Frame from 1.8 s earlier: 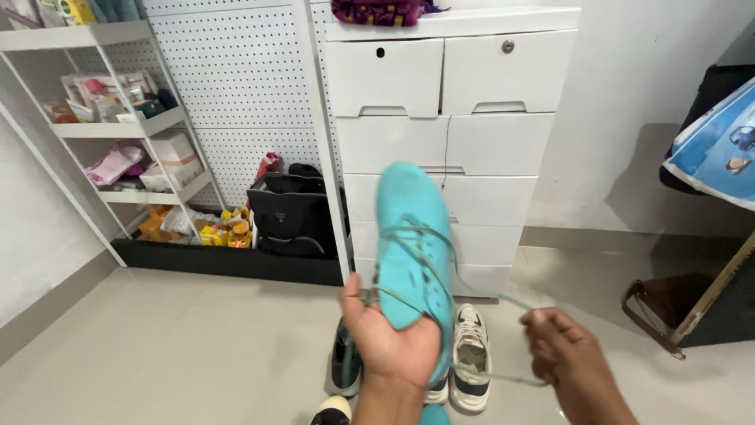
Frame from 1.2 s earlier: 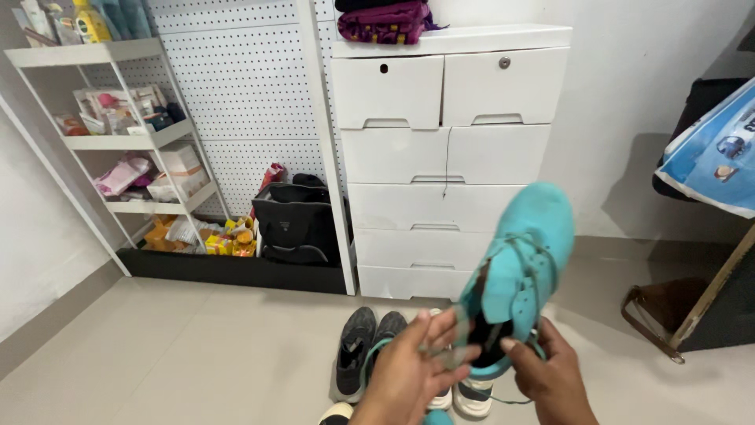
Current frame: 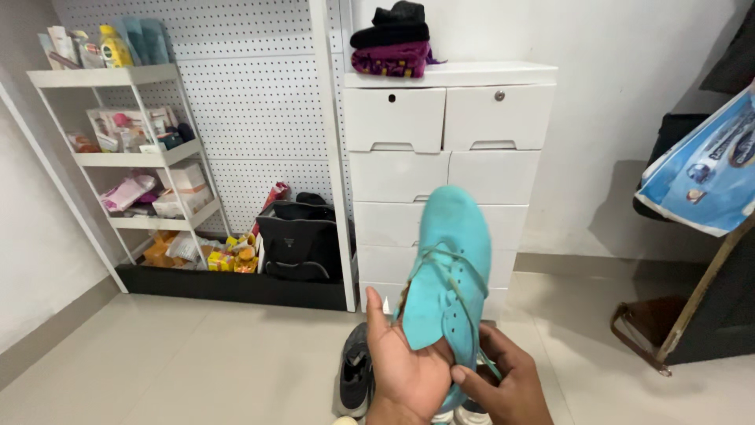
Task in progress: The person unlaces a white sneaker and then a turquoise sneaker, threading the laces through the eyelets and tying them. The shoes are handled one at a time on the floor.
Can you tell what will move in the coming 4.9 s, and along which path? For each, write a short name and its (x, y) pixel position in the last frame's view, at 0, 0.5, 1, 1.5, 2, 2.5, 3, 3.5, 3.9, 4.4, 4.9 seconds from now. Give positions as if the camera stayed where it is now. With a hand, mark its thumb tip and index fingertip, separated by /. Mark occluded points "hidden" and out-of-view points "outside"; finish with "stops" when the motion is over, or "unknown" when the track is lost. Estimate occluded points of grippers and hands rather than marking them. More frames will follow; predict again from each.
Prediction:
turquoise sneaker: (448, 283) (309, 244) (256, 283) (375, 336) (427, 374) (443, 373) (422, 364) (432, 354) (421, 361) (461, 367) (466, 367)
turquoise shoelace: (460, 301) (418, 281) (453, 295) (516, 395) (447, 378) (453, 363) (416, 375) (425, 361) (436, 365) (481, 368) (490, 375)
left hand: (369, 293)/(428, 277) (267, 256)/(290, 230) (212, 295)/(239, 267) (326, 347)/(355, 332) (372, 371)/(416, 364) outside/(439, 411) (418, 422)/(413, 367) (387, 380)/(415, 360) (397, 387)/(409, 356) (431, 402)/(437, 380) (425, 385)/(442, 377)
right hand: (455, 369)/(462, 324) (567, 346)/(562, 372) (724, 357)/(703, 358) (576, 299)/(561, 289) (483, 325)/(476, 326) (490, 315)/(483, 314) (425, 420)/(424, 392) outside/(406, 412) (457, 339)/(451, 338) (496, 331)/(493, 322) (502, 327)/(499, 319)

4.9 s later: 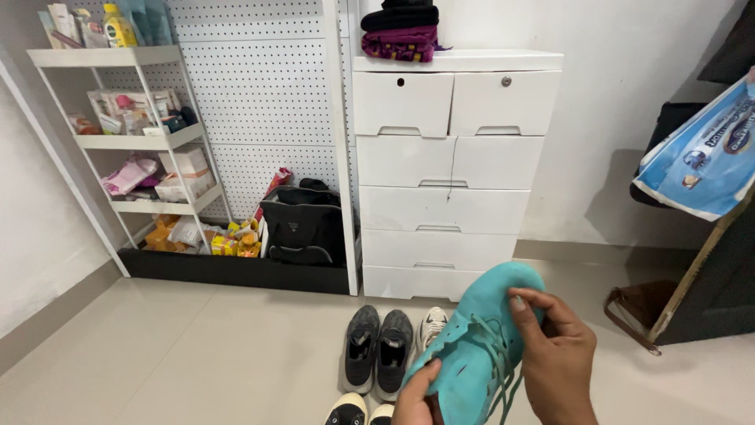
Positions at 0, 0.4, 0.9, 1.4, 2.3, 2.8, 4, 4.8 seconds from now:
turquoise sneaker: (474, 342) (466, 339) (480, 342) (485, 342) (441, 331) (434, 330) (445, 336) (442, 341)
turquoise shoelace: (495, 352) (499, 348) (510, 355) (509, 354) (467, 309) (464, 314) (487, 318) (486, 324)
left hand: (433, 360)/(447, 354) (462, 386)/(458, 339) (466, 376)/(465, 341) (448, 372)/(466, 350) (401, 338)/(424, 327) (395, 331)/(419, 325) (439, 350)/(443, 345) (446, 350)/(452, 342)
right hand: (514, 302)/(510, 295) (520, 296)/(516, 288) (532, 304)/(528, 296) (530, 299)/(526, 291) (484, 312)/(480, 299) (483, 320)/(486, 314) (486, 322)/(500, 319) (488, 327)/(511, 306)

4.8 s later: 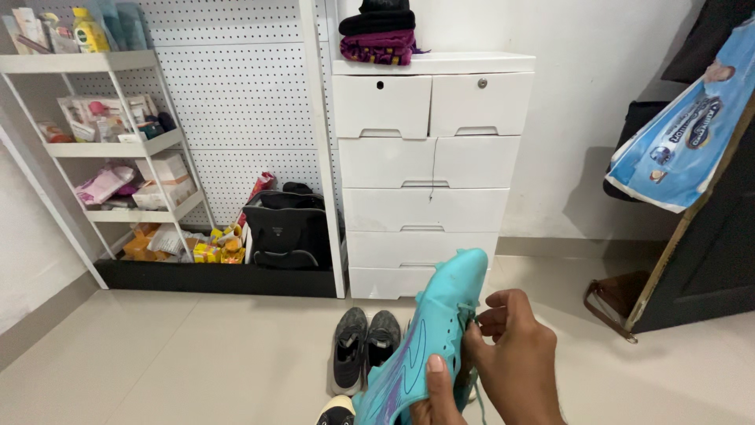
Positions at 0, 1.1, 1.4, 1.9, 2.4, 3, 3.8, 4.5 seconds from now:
turquoise sneaker: (427, 340) (427, 345) (425, 356) (434, 355) (419, 350) (432, 316) (403, 309) (368, 313)
turquoise shoelace: (467, 321) (463, 322) (468, 317) (476, 309) (470, 311) (459, 310) (425, 303) (406, 307)
left hand: (431, 349)/(437, 341) (438, 352)/(446, 338) (449, 357)/(458, 338) (461, 350)/(482, 344) (441, 339)/(475, 358) (412, 322)/(446, 320) (369, 319)/(398, 300) (351, 321)/(377, 300)
right hand: (469, 324)/(490, 303) (463, 353)/(459, 324) (465, 349)/(466, 333) (475, 333)/(476, 323) (467, 329)/(471, 323) (459, 327)/(466, 322) (425, 344)/(446, 361) (443, 345)/(441, 373)

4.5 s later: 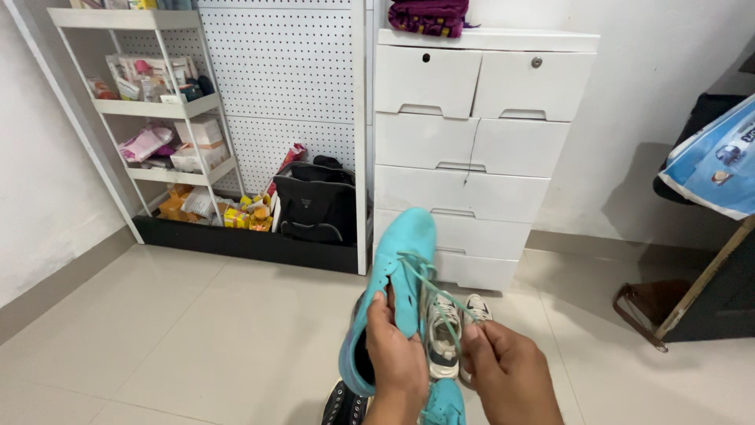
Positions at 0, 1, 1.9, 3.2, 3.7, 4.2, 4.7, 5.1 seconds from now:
turquoise sneaker: (392, 289) (434, 304) (478, 304) (227, 278) (374, 269) (482, 308) (449, 340) (438, 350)
turquoise shoelace: (432, 288) (462, 298) (519, 303) (425, 302) (449, 382) (491, 330) (469, 352) (446, 337)
left hand: (375, 296)/(402, 277) (402, 320)/(432, 299) (461, 305)/(491, 301) (233, 255)/(253, 247) (336, 289)/(354, 271) (427, 317)/(466, 314) (435, 284)/(445, 242) (418, 279)/(437, 256)
right hand: (467, 330)/(462, 357) (467, 341)/(462, 337) (529, 333)/(525, 342) (648, 326)/(644, 337) (544, 307)/(540, 321) (514, 289)/(509, 294) (471, 304)/(455, 307) (457, 331)/(464, 313)

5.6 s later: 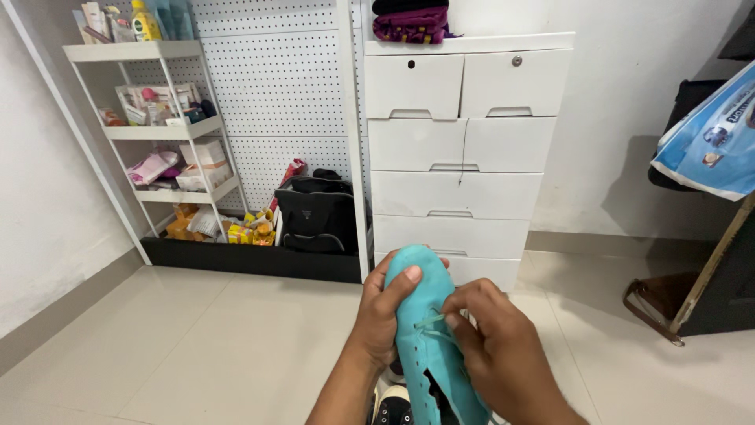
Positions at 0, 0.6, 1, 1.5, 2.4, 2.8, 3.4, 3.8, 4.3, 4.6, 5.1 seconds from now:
turquoise sneaker: (429, 336) (432, 342) (429, 341) (426, 341) (437, 336) (438, 337) (421, 329) (420, 331) (440, 341) (441, 342) (446, 338)
turquoise shoelace: (436, 323) (451, 328) (439, 325) (443, 336) (458, 324) (459, 328) (438, 311) (437, 322) (448, 327) stops
left hand: (415, 270)/(429, 250) (413, 274)/(428, 251) (407, 272)/(420, 249) (405, 275)/(416, 254) (427, 260)/(440, 240) (422, 264)/(439, 242) (400, 254)/(408, 239) (401, 262)/(410, 245) (428, 271)/(440, 254) (432, 276)/(443, 259) (425, 267)/(438, 248)
right hand: (450, 317)/(447, 311) (457, 317)/(469, 301) (449, 346)/(464, 344) (453, 395)/(470, 394) (461, 293)/(460, 298) (465, 288)/(476, 288) (445, 369)/(468, 375) (441, 372)/(468, 388) (461, 324)/(464, 319) (459, 310)/(464, 311) (452, 310)/(476, 307)

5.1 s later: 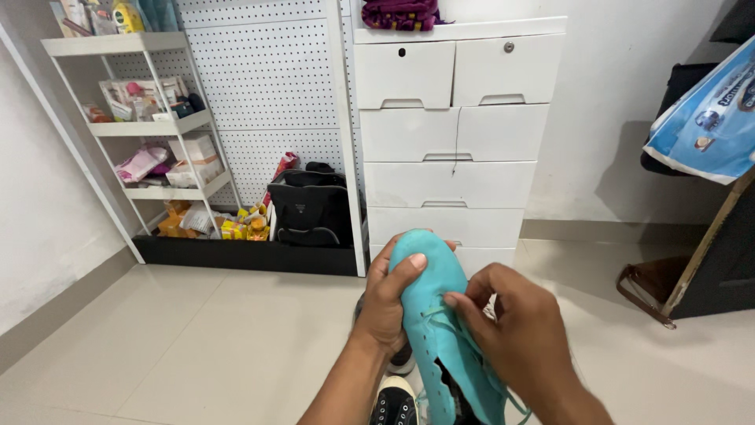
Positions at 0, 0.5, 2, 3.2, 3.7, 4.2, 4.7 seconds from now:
turquoise sneaker: (441, 328) (435, 321) (423, 307) (273, 297) (264, 322) (282, 331) (428, 354)
turquoise shoelace: (448, 319) (447, 304) (429, 277) (435, 295) (446, 302) (466, 327) (485, 323)
left hand: (419, 258)/(432, 238) (410, 254)/(419, 234) (391, 224)/(391, 216) (235, 240)/(217, 234) (225, 265)/(214, 257) (251, 274)/(244, 263) (437, 332)/(457, 292)
right hand: (447, 300)/(471, 296) (457, 321)/(464, 293) (457, 299)/(427, 250) (613, 238)/(578, 265) (717, 287)/(635, 261) (648, 255)/(630, 240) (496, 264)/(493, 218)

